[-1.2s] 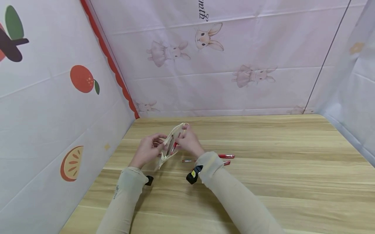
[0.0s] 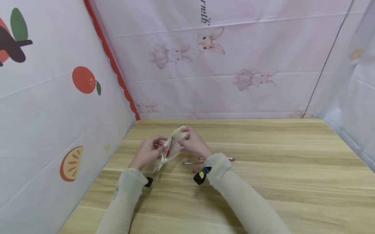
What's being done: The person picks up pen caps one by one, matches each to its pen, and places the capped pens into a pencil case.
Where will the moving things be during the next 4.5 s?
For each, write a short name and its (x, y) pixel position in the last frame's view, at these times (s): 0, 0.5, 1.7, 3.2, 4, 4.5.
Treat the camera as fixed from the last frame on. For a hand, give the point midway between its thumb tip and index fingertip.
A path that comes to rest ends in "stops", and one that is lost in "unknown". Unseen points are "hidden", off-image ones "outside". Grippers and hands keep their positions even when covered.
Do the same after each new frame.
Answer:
red capped pen: (217, 159) (217, 159) (216, 157) (220, 153) (223, 152) (223, 150)
right hand: (177, 136) (185, 138) (209, 157) (214, 154) (214, 151) (213, 148)

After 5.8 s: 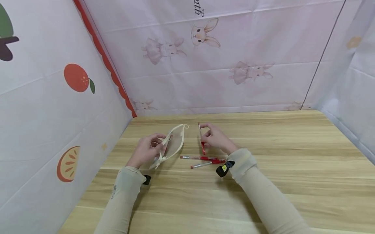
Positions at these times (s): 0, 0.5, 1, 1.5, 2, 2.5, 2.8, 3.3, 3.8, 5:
red capped pen: (202, 139) (195, 138) (188, 136) (182, 138) (178, 141) (176, 143) (178, 146) (181, 144) (183, 143) (178, 140)
right hand: (197, 132) (193, 131) (188, 130) (181, 131) (177, 134) (175, 135) (175, 136) (184, 134) (188, 134) (182, 130)

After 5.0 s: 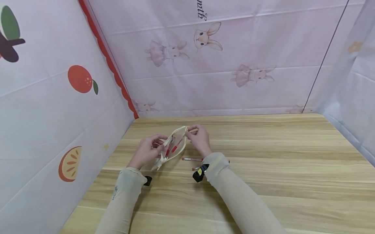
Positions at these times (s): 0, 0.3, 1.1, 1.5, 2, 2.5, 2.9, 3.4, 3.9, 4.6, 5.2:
red capped pen: (180, 142) (178, 143) (172, 145) stops
red capped pen: (196, 159) (196, 159) (196, 159) (196, 159) (196, 159) (199, 159) (200, 158) (203, 157) (205, 153) (207, 148) (205, 145)
right hand: (184, 131) (181, 131) (180, 129) (185, 141) (191, 158) (193, 159) (194, 159) (195, 157) (196, 154) (196, 146) (194, 140)

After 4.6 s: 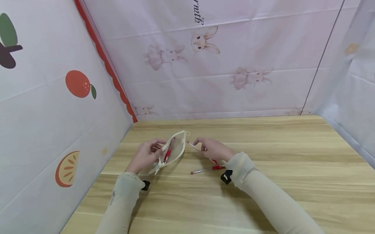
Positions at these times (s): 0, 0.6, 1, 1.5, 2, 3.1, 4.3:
red capped pen: (203, 153) (200, 150) (195, 147) (189, 145) (184, 149) (177, 150) hidden
right hand: (195, 149) (192, 143) (190, 139) (187, 137) (183, 139) (177, 138) (180, 143)

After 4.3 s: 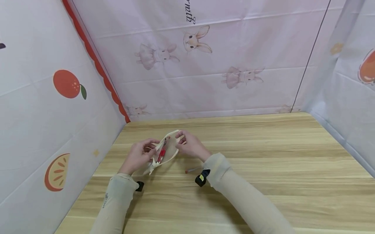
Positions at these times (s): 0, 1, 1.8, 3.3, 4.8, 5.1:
red capped pen: (196, 169) (196, 169) (196, 169) (204, 167) (196, 148) (191, 147)
right hand: (173, 142) (187, 153) (198, 164) (200, 165) (190, 145) (185, 145)

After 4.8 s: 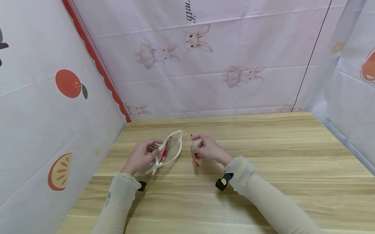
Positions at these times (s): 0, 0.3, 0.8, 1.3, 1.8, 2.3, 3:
red capped pen: (195, 151) (190, 150) (184, 148) (180, 147) (175, 148) (170, 150) hidden
right hand: (190, 145) (186, 145) (181, 143) (177, 142) (173, 142) (173, 141) unknown

